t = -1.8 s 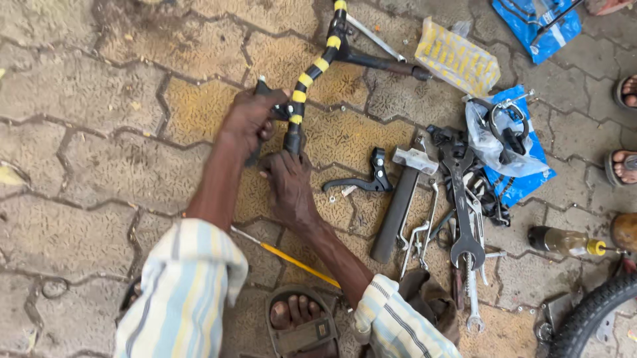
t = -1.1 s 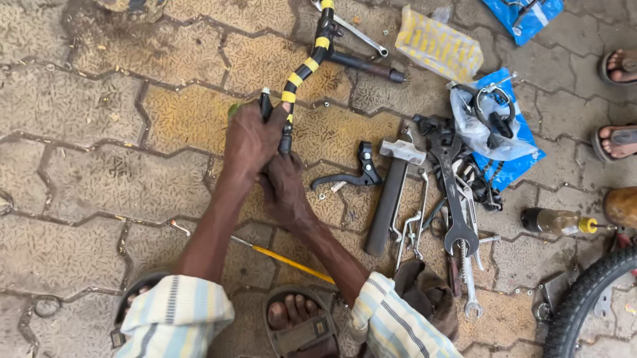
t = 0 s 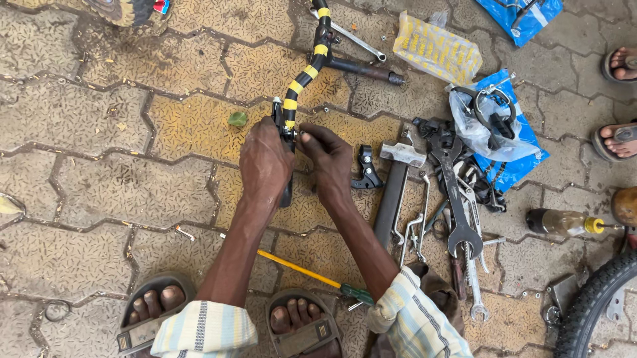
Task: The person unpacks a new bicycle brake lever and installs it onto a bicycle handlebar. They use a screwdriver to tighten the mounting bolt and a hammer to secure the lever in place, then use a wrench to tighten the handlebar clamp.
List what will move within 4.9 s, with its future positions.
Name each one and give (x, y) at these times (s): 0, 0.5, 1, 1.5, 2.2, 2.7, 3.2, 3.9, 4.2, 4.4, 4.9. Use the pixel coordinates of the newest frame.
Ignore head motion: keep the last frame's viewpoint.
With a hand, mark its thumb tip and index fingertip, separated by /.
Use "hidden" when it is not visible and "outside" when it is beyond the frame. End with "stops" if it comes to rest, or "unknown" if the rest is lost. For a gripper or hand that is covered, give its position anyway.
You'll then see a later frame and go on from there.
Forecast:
black and yellow striped handlebar: (320, 50) (316, 61) (316, 62) (318, 60) (318, 57) (320, 56) (318, 51) (321, 49) (324, 53) (327, 46) (322, 44)
black brake lever: (280, 119) (281, 120) (281, 119) (283, 118) (281, 116) (283, 115) (288, 117) (288, 136) (291, 138) (289, 143) (309, 133)
left hand: (283, 150)/(273, 131) (292, 142)/(276, 134) (290, 143)/(276, 131) (287, 146)/(276, 131) (289, 142)/(276, 129) (288, 144)/(276, 131) (292, 145)/(278, 133) (314, 157)/(285, 144) (310, 150)/(292, 142) (280, 142)/(295, 133) (285, 157)/(278, 122)
right hand: (302, 141)/(301, 129) (297, 145)/(299, 133) (297, 142)/(299, 132) (298, 129)/(302, 147) (297, 134)/(299, 142) (297, 134)/(303, 149) (299, 138)/(300, 133) (300, 136)/(305, 142) (303, 136)/(303, 137) (303, 133)/(302, 132) (375, 36)/(381, 19)

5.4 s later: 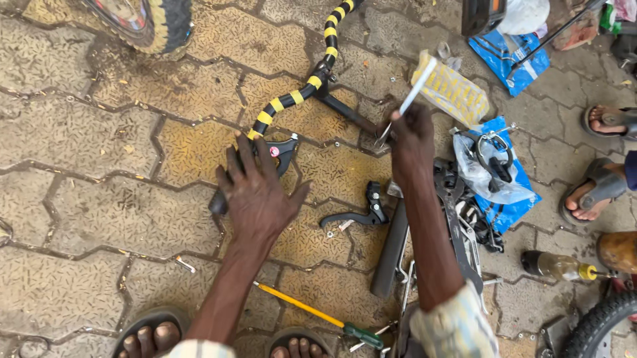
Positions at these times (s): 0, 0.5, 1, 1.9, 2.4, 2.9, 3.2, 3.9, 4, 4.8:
black and yellow striped handlebar: (315, 84) (320, 88) (324, 93) (316, 87) (318, 89) (321, 90) (330, 97) (308, 247) (321, 239) (314, 194)
black brake lever: (284, 152) (257, 162) (279, 162) (253, 133) (248, 138) (243, 157) (256, 155) hidden hidden hidden
silver ring wrench: (408, 100) (322, 180) (334, 172) (313, 102) (313, 131) (288, 185) (289, 192) (384, 223) (392, 205) (356, 267)
left hand: (293, 176)/(256, 137) (269, 175)/(267, 163) (291, 172)/(278, 160) (241, 145)/(243, 149) (257, 157)/(247, 157) (236, 162)/(252, 152) (251, 184)/(252, 149) unknown
right hand: (398, 112)/(397, 111) (319, 188)/(313, 178) (332, 177)/(326, 167) (287, 152)/(278, 146) (285, 148)/(282, 144) (269, 156)/(278, 144) (262, 182)/(265, 154) (415, 39)/(361, 84) (445, 38)/(382, 81) (312, 336)/(299, 299)

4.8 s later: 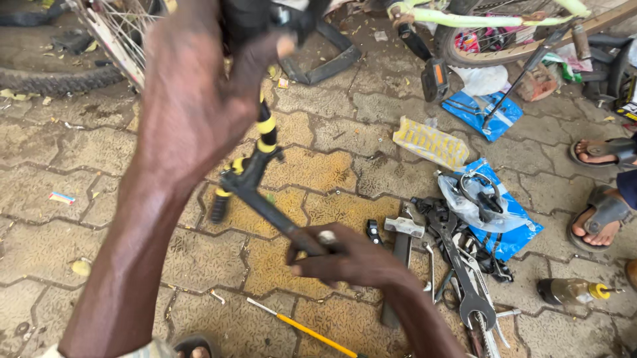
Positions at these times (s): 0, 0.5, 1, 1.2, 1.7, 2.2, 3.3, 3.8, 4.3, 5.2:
black and yellow striped handlebar: (265, 147) (283, 169) (296, 155) (290, 150) (312, 152) (271, 154) (229, 145) (241, 143) (242, 140) (244, 134)
black brake lever: (299, 14) (323, 7) outside outside outside outside outside outside outside outside
silver ring wrench: (327, 240) (363, 264) (377, 238) (392, 199) (459, 27) (263, 2) (248, 51) (250, 68) outside outside
left hand: (283, 37)/(245, 4) (293, 61)/(281, 38) (268, 35)/(266, 7) (243, 18)/outside (267, 20)/(298, 14) (219, 28)/(246, 9) (195, 18)/outside (200, 13)/outside (201, 11)/outside (203, 6)/outside
right hand: (294, 270)/(291, 262) (333, 310)/(324, 304) (394, 224)/(344, 215) (378, 209)/(366, 192) (383, 70)/(372, 52) (342, 15)/(309, 8) (268, 62)/(259, 51) (240, 31)/(230, 27) outside outside

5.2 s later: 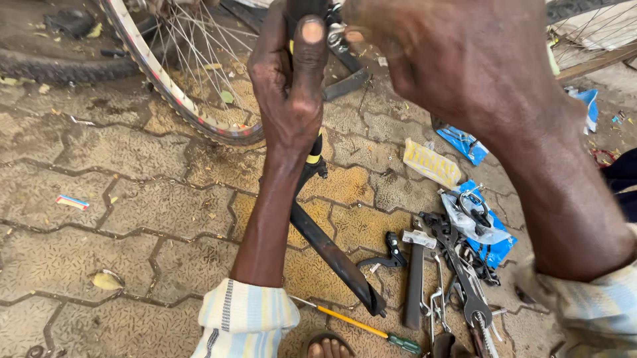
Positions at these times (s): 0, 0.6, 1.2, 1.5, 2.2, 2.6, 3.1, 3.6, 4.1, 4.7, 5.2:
black and yellow striped handlebar: (314, 159) (313, 164) (307, 166) (308, 163) (312, 162) (309, 163) (307, 169) (302, 156) (302, 161) (301, 164) (309, 162)
black brake lever: (336, 10) (337, 18) (346, 8) (347, 7) (352, 3) (317, 7) (329, 25) (328, 8) (331, 12) (330, 18) (338, 15)
silver ring wrench: (340, 36) (336, 43) (400, 15) (331, 46) (341, 33) (315, 34) (329, 48) (337, 65) (327, 62) (320, 68) (327, 61)
left hand: (310, 44)/(317, 20) (303, 45)/(308, 28) (292, 42)/(299, 26) (299, 40)/(304, 25) (322, 51)/(310, 17) (323, 58)/(301, 19) (341, 73)/(310, 26) (288, 40)/(285, 7) (300, 45)/(298, 17) (296, 52)/(294, 22) (301, 47)/(298, 20)
right hand: (393, 38)/(374, 29) (388, 44)/(373, 39) (366, 57)/(356, 54) (340, 39)/(333, 46) (331, 25)/(330, 22) (361, 45)/(367, 48) (382, 37)/(373, 40) (359, 83)/(350, 89) (338, 70)/(331, 88) (331, 85)/(328, 99) (320, 68)/(318, 83)

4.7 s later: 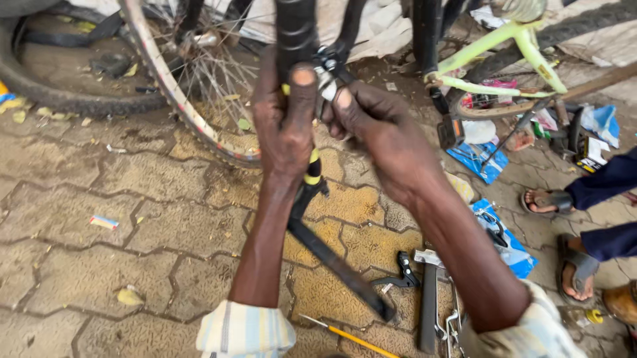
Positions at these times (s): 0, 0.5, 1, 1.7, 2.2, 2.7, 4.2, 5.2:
black brake lever: (339, 48) (346, 45) (349, 44) (355, 47) (351, 47) hidden (352, 50) (350, 50)
silver ring wrench: (330, 92) (336, 85) (350, 82) (343, 87) (336, 85) (339, 72) (342, 73) (346, 84)
left hand: (309, 78)/(307, 51) (313, 74)/(311, 50) (317, 75)/(315, 55) (316, 76)/(315, 52) (321, 74)/(320, 56) (318, 73)/(320, 57) stops
right hand: (341, 107)/(338, 119) (330, 92)/(328, 105) (358, 92)/(352, 94) (362, 97)/(356, 107) (344, 103)/(336, 121) (333, 69)/(336, 61) (379, 68)/(380, 77) (369, 74)/(368, 95)

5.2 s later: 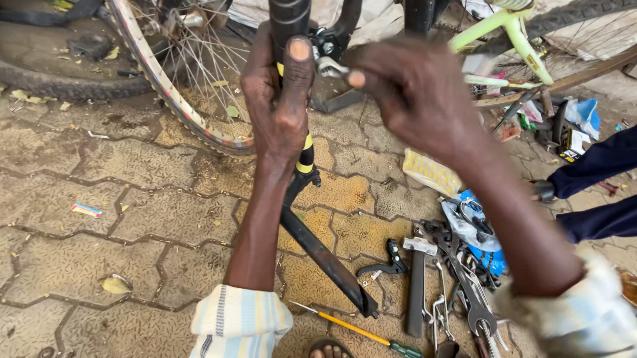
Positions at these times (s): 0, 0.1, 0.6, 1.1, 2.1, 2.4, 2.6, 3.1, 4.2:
black brake lever: (340, 32) (340, 28) (339, 28) (340, 36) (329, 47) (332, 48) (330, 42) (321, 39) (348, 28)
silver ring wrench: (336, 69) (334, 55) (327, 51) (339, 80) (327, 64) (319, 64) (313, 73) hidden (344, 51)
left hand: (303, 56)/(308, 35) (305, 54)/(308, 28) (309, 48)/(312, 25) (302, 61)/(305, 35) (293, 64)/(308, 52) (296, 59)/(304, 53) (297, 62)/(297, 33) (307, 56)/(306, 29) (306, 61)/(316, 59)
right hand: (360, 58)/(359, 80) (373, 51)/(367, 53) (323, 52)/(317, 59) (350, 71)/(343, 90) (369, 73)/(367, 78) (317, 63)/(323, 87) (323, 93)/(314, 121) (383, 31)/(374, 42) (391, 40)/(375, 41)

